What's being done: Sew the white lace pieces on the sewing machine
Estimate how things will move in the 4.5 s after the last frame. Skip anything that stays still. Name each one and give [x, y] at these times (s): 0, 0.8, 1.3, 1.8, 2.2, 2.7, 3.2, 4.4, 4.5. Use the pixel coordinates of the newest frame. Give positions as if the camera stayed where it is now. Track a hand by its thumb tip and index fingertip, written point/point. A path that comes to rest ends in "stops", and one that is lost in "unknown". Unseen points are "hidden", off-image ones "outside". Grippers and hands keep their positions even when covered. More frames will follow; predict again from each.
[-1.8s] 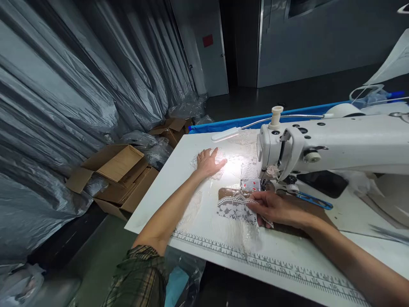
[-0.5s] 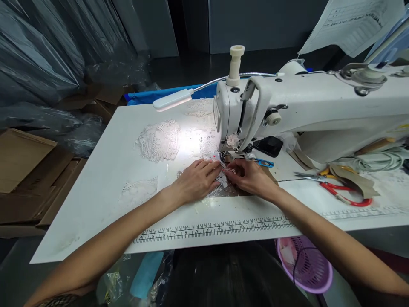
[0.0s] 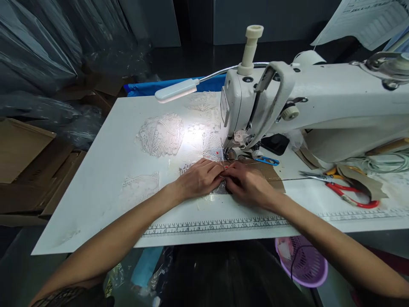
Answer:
white lace piece: [206, 177] [215, 178] [213, 177] [213, 178] [213, 179] [214, 179] [212, 168] [214, 160] [214, 159]
left hand: [223, 179]/[226, 174] [221, 175]/[226, 175] [220, 176]/[225, 175] [219, 177]/[223, 176] [219, 174]/[222, 169] [220, 175]/[222, 168] [221, 168]/[225, 162] stops
right hand: [228, 179]/[223, 179] [234, 171]/[223, 164] [232, 173]/[222, 166] [234, 181]/[224, 177] [235, 182]/[224, 177] [235, 182]/[224, 177] [234, 178]/[226, 171] [234, 176]/[224, 168] [234, 175]/[224, 167]

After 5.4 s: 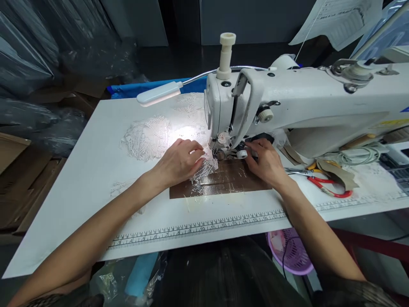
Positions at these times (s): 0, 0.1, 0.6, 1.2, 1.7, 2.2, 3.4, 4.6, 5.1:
white lace piece: [202, 165] [205, 162] [204, 158] [199, 152] [199, 151] [199, 165] [203, 161] [203, 161] [201, 156]
blue thread snips: [254, 153] [253, 154] [252, 165] [228, 157] [223, 158] [240, 173] [256, 164] stops
left hand: [203, 157]/[204, 156] [206, 167]/[206, 168] [206, 168]/[216, 172] [211, 160]/[208, 150] [209, 160]/[207, 147] [207, 160]/[207, 155] [212, 165]/[214, 166] [212, 170]/[212, 171] [212, 172]/[211, 168]
right hand: [249, 153]/[243, 144] [247, 158]/[244, 150] [248, 169]/[251, 174] [220, 161]/[226, 161] [214, 158]/[221, 159] [230, 177]/[232, 173] [226, 170]/[215, 163] [226, 170]/[216, 165] [223, 172]/[215, 165]

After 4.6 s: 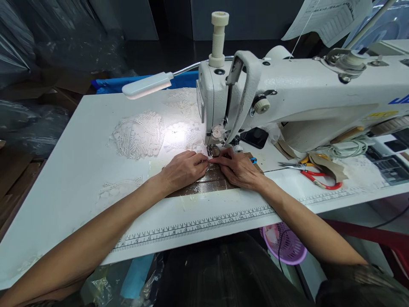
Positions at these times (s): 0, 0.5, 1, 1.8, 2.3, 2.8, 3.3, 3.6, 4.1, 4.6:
white lace piece: [198, 159] [196, 154] [194, 153] [194, 151] [188, 139] [190, 120] [193, 138] stops
white lace piece: [120, 190] [120, 190] [120, 190] [120, 190] [120, 190] [120, 190] [120, 190] [124, 206] [133, 211] [204, 201]
left hand: [207, 168]/[207, 169] [207, 170]/[207, 166] [206, 168]/[207, 161] [206, 166]/[207, 156] [201, 151]/[199, 154] [200, 135]/[204, 132] [122, 175]/[128, 170] [118, 195]/[117, 196] [146, 191]/[147, 193] [193, 194]/[193, 178]
right hand: [222, 167]/[211, 162] [219, 169]/[210, 163] [218, 167]/[211, 160] [229, 156]/[228, 159] [228, 163]/[227, 163] [223, 174]/[220, 175] [221, 178]/[219, 178] [223, 169]/[231, 172] [220, 181]/[224, 183] [215, 215]/[214, 209]

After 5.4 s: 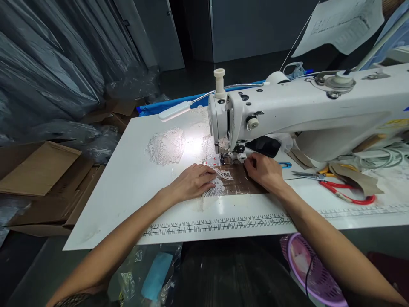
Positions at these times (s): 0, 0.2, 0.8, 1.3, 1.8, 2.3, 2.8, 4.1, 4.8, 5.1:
white lace piece: [213, 183] [213, 184] [205, 187] [205, 186] [206, 174] stops
left hand: [215, 186]/[218, 179] [214, 179]/[218, 176] [216, 174]/[216, 176] [208, 170]/[207, 177] [215, 162]/[211, 157] [212, 174]/[215, 175] [213, 175]/[215, 176] [214, 179]/[216, 180] [215, 181]/[218, 180] [214, 177]/[216, 171]
right hand: [247, 162]/[249, 168] [245, 162]/[248, 168] [223, 180]/[221, 174] [218, 183]/[223, 187] [226, 170]/[232, 169] [231, 177]/[220, 173] [232, 182]/[222, 179] [230, 177]/[220, 170] [232, 183]/[219, 181] [232, 183]/[219, 179]

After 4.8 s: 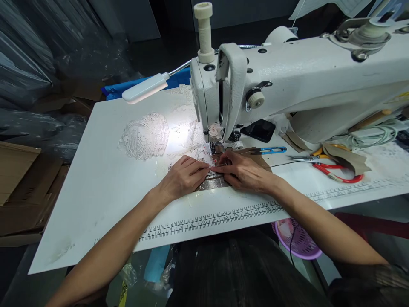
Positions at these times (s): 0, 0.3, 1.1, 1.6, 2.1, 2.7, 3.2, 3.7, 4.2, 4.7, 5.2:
white lace piece: [199, 165] [198, 167] [192, 170] [192, 169] [198, 169] [199, 165] [199, 161] [200, 160] [199, 158] [200, 159] [199, 155]
left hand: [207, 175]/[210, 174] [205, 170]/[207, 163] [204, 150]/[203, 150] [205, 146]/[206, 143] [209, 170]/[208, 159] [209, 167]/[212, 156] [208, 166]/[213, 156] [207, 165]/[212, 162] [209, 160]/[211, 155] [205, 155]/[206, 153] [206, 155]/[209, 155]
right hand: [226, 176]/[210, 174] [225, 175]/[211, 172] [225, 175]/[212, 172] [226, 175]/[212, 172] [224, 175]/[211, 171] [223, 172]/[210, 170] [223, 171]/[211, 169] [223, 171]/[211, 170] [222, 169]/[210, 160] [230, 159]/[223, 156] [228, 162]/[219, 156]

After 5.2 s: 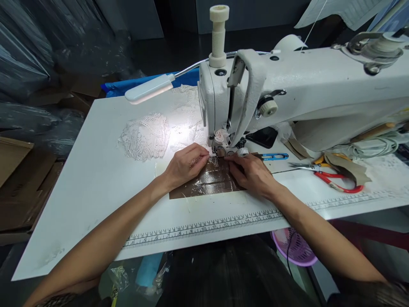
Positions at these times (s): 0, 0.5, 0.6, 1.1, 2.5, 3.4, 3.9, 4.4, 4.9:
white lace piece: [201, 159] [202, 157] [202, 158] [202, 156] [198, 146] [191, 166] [204, 158] stops
blue thread snips: [270, 156] [270, 156] [273, 158] [254, 154] [221, 155] [227, 161] [242, 158] [248, 145] [248, 145]
left hand: [208, 159]/[211, 159] [212, 167]/[213, 166] [211, 168]/[211, 168] [212, 161]/[210, 157] [208, 157]/[207, 142] [199, 149]/[195, 135] [208, 169]/[211, 167] [210, 165]/[211, 167] [210, 165]/[211, 167]
right hand: [230, 167]/[221, 160] [253, 158]/[240, 152] [263, 158]/[251, 149] [257, 163]/[254, 160] [213, 155]/[223, 158] [222, 164]/[228, 166] [233, 164]/[231, 163] [225, 172]/[213, 165] [230, 161]/[221, 160]

